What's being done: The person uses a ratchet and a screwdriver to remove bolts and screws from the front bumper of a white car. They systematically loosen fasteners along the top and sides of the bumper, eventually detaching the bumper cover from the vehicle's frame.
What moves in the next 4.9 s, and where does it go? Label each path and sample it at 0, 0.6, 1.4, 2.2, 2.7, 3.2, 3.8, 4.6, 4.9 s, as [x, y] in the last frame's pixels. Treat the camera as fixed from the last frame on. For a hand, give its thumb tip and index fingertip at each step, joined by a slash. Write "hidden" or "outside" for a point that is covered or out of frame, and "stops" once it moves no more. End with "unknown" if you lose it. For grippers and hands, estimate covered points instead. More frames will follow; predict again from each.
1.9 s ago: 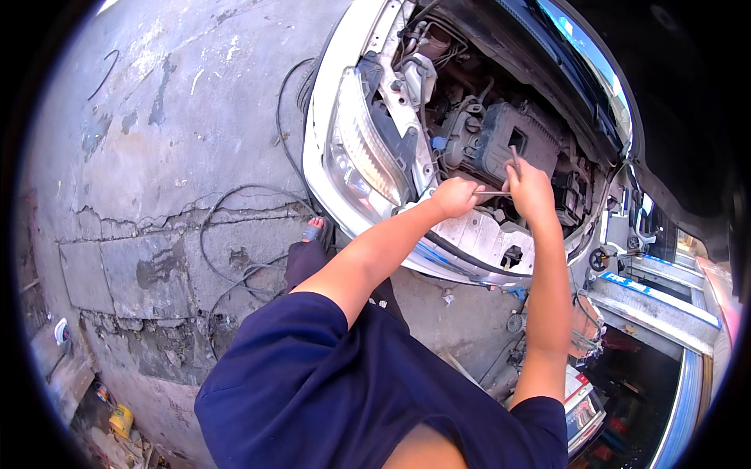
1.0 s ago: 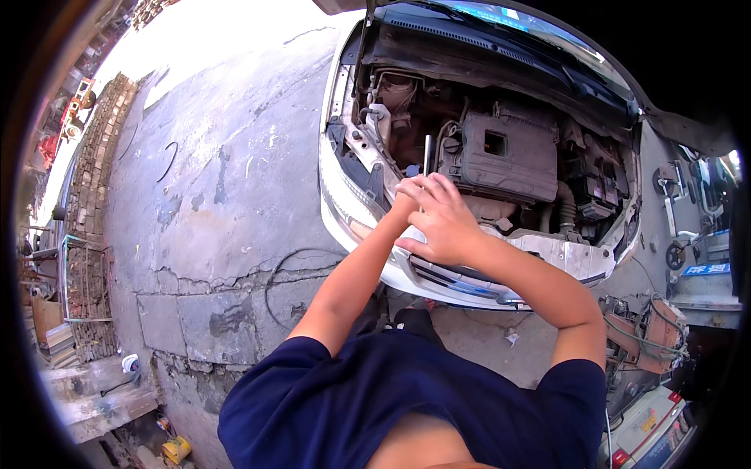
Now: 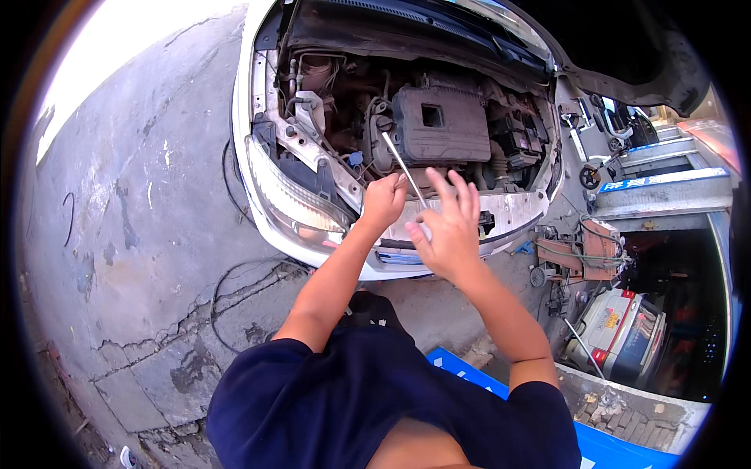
metal T-handle socket wrench: [406, 175] [405, 192] hidden hidden hidden hidden [417, 177] [398, 172] [404, 159]
left hand: [404, 183]/[402, 183] [402, 187]/[400, 190] [421, 196]/[413, 198] [415, 168]/[414, 170] [420, 177]/[420, 174] [425, 190]/[422, 176] [414, 181]/[414, 179] [410, 171]/[407, 177] [420, 191]/[417, 184]
right hand: [404, 220]/[424, 216] [407, 160]/[422, 166] [371, 218]/[392, 216] [365, 193]/[386, 190] [372, 195]/[392, 197] [371, 181]/[393, 188] [361, 203]/[382, 183] [406, 165]/[428, 164] [386, 162]/[402, 168]

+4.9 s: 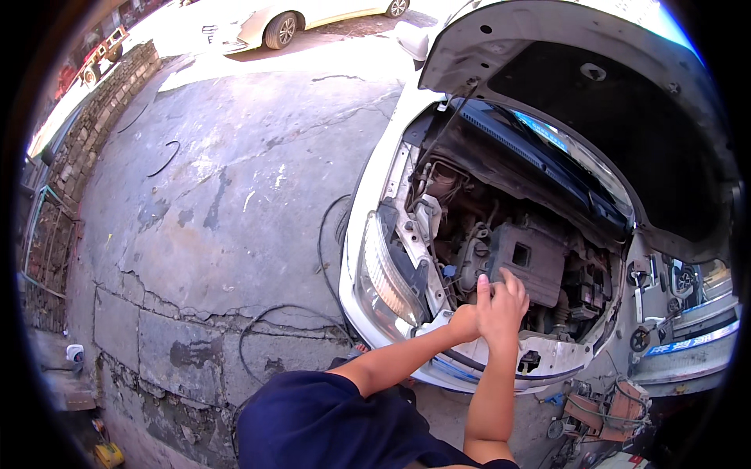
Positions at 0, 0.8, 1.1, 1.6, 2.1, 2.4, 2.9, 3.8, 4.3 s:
metal T-handle socket wrench: [493, 287] [479, 312] [486, 310] [486, 317] [479, 295] [489, 298] [501, 348] outside outside
left hand: [493, 318]/[492, 310] [465, 315]/[466, 300] [445, 317]/[450, 312] [448, 315]/[447, 311] [449, 317]/[449, 310] [451, 317]/[451, 311] [445, 319]/[442, 315] [556, 360]/[554, 361] [609, 255]/[610, 256]
right hand: [483, 285]/[490, 294] [500, 310]/[507, 308] [512, 295]/[498, 289] [505, 313]/[507, 310] [487, 280]/[479, 294] [494, 295]/[501, 301] [561, 368]/[558, 365] outside outside

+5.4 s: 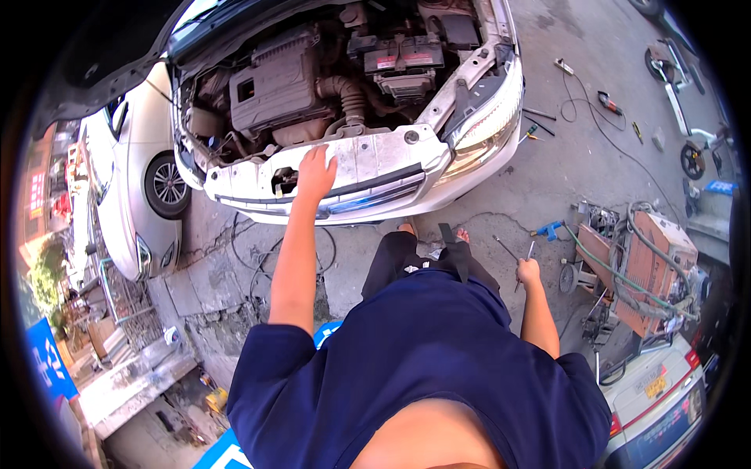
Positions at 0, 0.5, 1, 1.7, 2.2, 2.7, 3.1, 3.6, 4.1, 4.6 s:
metal T-handle socket wrench: [516, 254] [520, 299] [501, 302] [536, 217] stops
green and yellow handled screwdriver: [529, 132] [529, 132] [529, 132] [529, 132] [529, 132] [529, 142] [538, 169] [579, 199] [476, 220] [425, 185]
left hand: [335, 159]/[327, 146] [329, 199]/[322, 197] [333, 212]/[328, 208] [425, 124]/[416, 115] [388, 139]/[375, 141] [383, 117]/[353, 115] [401, 140]/[378, 127] [439, 228]/[430, 222] [388, 299]/[384, 295] [388, 246]/[383, 240]
right hand: [520, 260]/[518, 269] [525, 305]/[518, 309] [517, 308]/[513, 315] [532, 302]/[531, 307] [538, 166]/[539, 169] [534, 141]/[534, 137] [540, 183]/[542, 186] [574, 233]/[569, 222] [475, 232]/[478, 235] [432, 196]/[434, 201]

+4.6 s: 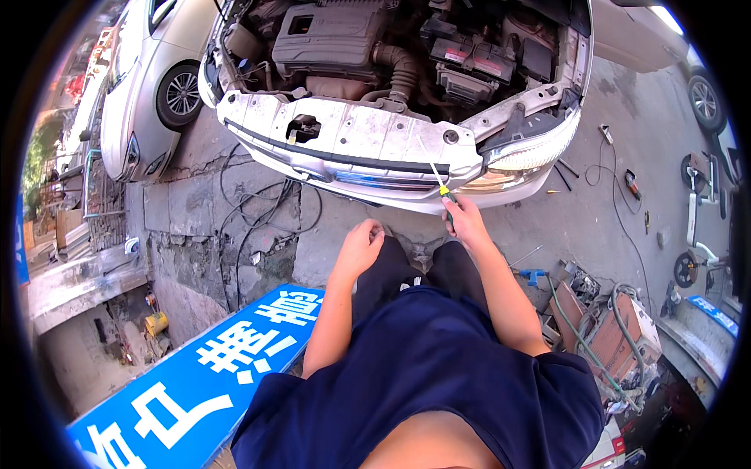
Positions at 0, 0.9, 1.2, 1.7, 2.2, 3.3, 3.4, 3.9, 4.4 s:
green and yellow handled screwdriver: [442, 188] [397, 190] [410, 184] [414, 188] [425, 184] [403, 187] [393, 186] [390, 186] [385, 184]
left hand: [381, 235]/[378, 227] [398, 166]/[397, 178] [418, 164]/[413, 174] [420, 168]/[413, 179] [425, 164]/[422, 175] [385, 130]/[383, 127] [384, 130]/[383, 127] [374, 141]/[373, 139] [399, 161]/[395, 165]
right hand: [444, 201]/[444, 206] [397, 205]/[403, 203] [408, 198]/[413, 199] [413, 200]/[414, 200] [428, 191]/[425, 195] [401, 195]/[405, 203] [394, 193]/[381, 201] [388, 194]/[380, 204] [382, 189]/[373, 199]

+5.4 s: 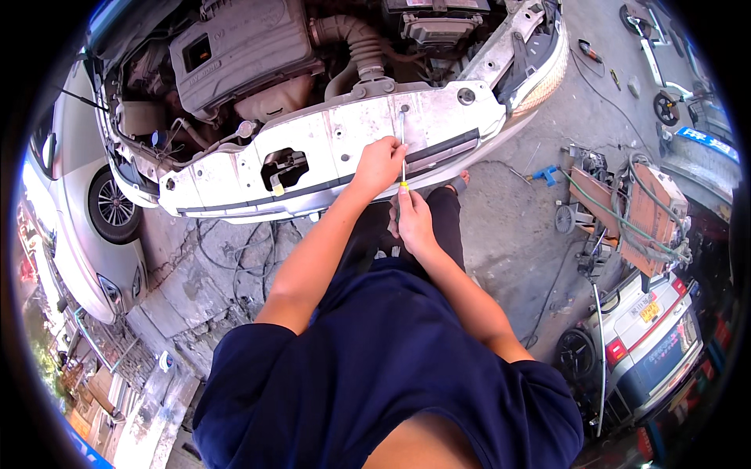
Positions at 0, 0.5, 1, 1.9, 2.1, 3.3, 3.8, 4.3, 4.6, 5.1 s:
green and yellow handled screwdriver: [404, 179] [404, 179] [403, 179] [368, 173] [353, 163] [321, 195] [304, 233] [312, 211] [312, 208] [295, 197]
small gray plastic fastener clip: [405, 109] [405, 109] [405, 109] [405, 109] [405, 109] [406, 109] [411, 102] [416, 94] [401, 99] [392, 117]
left hand: [404, 147]/[398, 151] [404, 149]/[397, 151] [404, 146]/[399, 150] [350, 183]/[365, 195] [334, 169]/[351, 181] [303, 208]/[324, 213] [294, 251]/[312, 247] [299, 229]/[319, 228] [301, 228]/[320, 226] [325, 211]/[319, 210]
right hand: [402, 188]/[394, 204] [402, 188]/[394, 204] [400, 187]/[391, 201] [383, 170]/[375, 189] [418, 184]/[408, 195] [412, 119]/[421, 109] [410, 108]/[417, 99] [410, 99]/[414, 94] [395, 103]/[400, 96] [394, 114]/[394, 103]

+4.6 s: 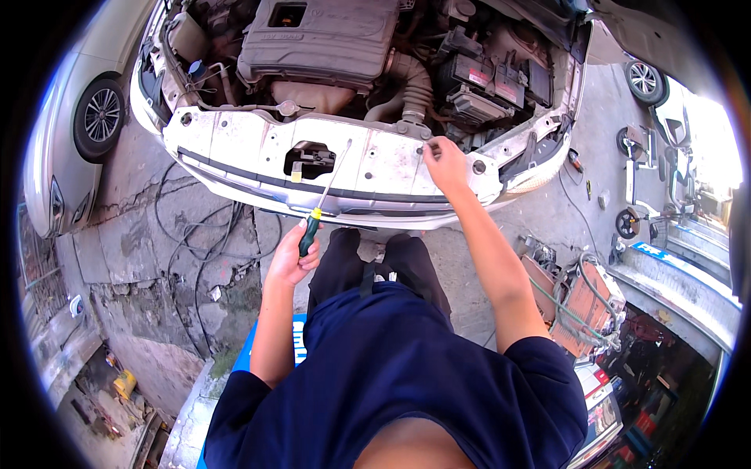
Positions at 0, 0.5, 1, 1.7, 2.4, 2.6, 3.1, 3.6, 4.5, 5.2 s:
green and yellow handled screwdriver: [319, 208] [314, 190] [329, 189] [390, 204] [404, 261] [390, 261] [376, 223] [333, 246] [349, 293] [422, 199]
small gray plastic fastener clip: [434, 149] [417, 159] [381, 201] [449, 216] [439, 226] [424, 230] [430, 229] [503, 49] hidden hidden
left hand: [301, 221]/[319, 227] [337, 214]/[330, 211] [365, 206]/[356, 207] [444, 206]/[423, 210] [438, 236]/[428, 247] [418, 239]/[408, 249] [412, 243]/[400, 240] [372, 248]/[360, 249] [385, 276]/[373, 283] [432, 201]/[441, 200]
right hand: [424, 150]/[429, 146] [416, 158]/[420, 150] [386, 207]/[389, 193] [467, 224]/[471, 214] [453, 243]/[459, 234] [432, 242]/[438, 227] [426, 242]/[427, 225] [507, 41]/[507, 40] outside [434, 233]/[428, 217]

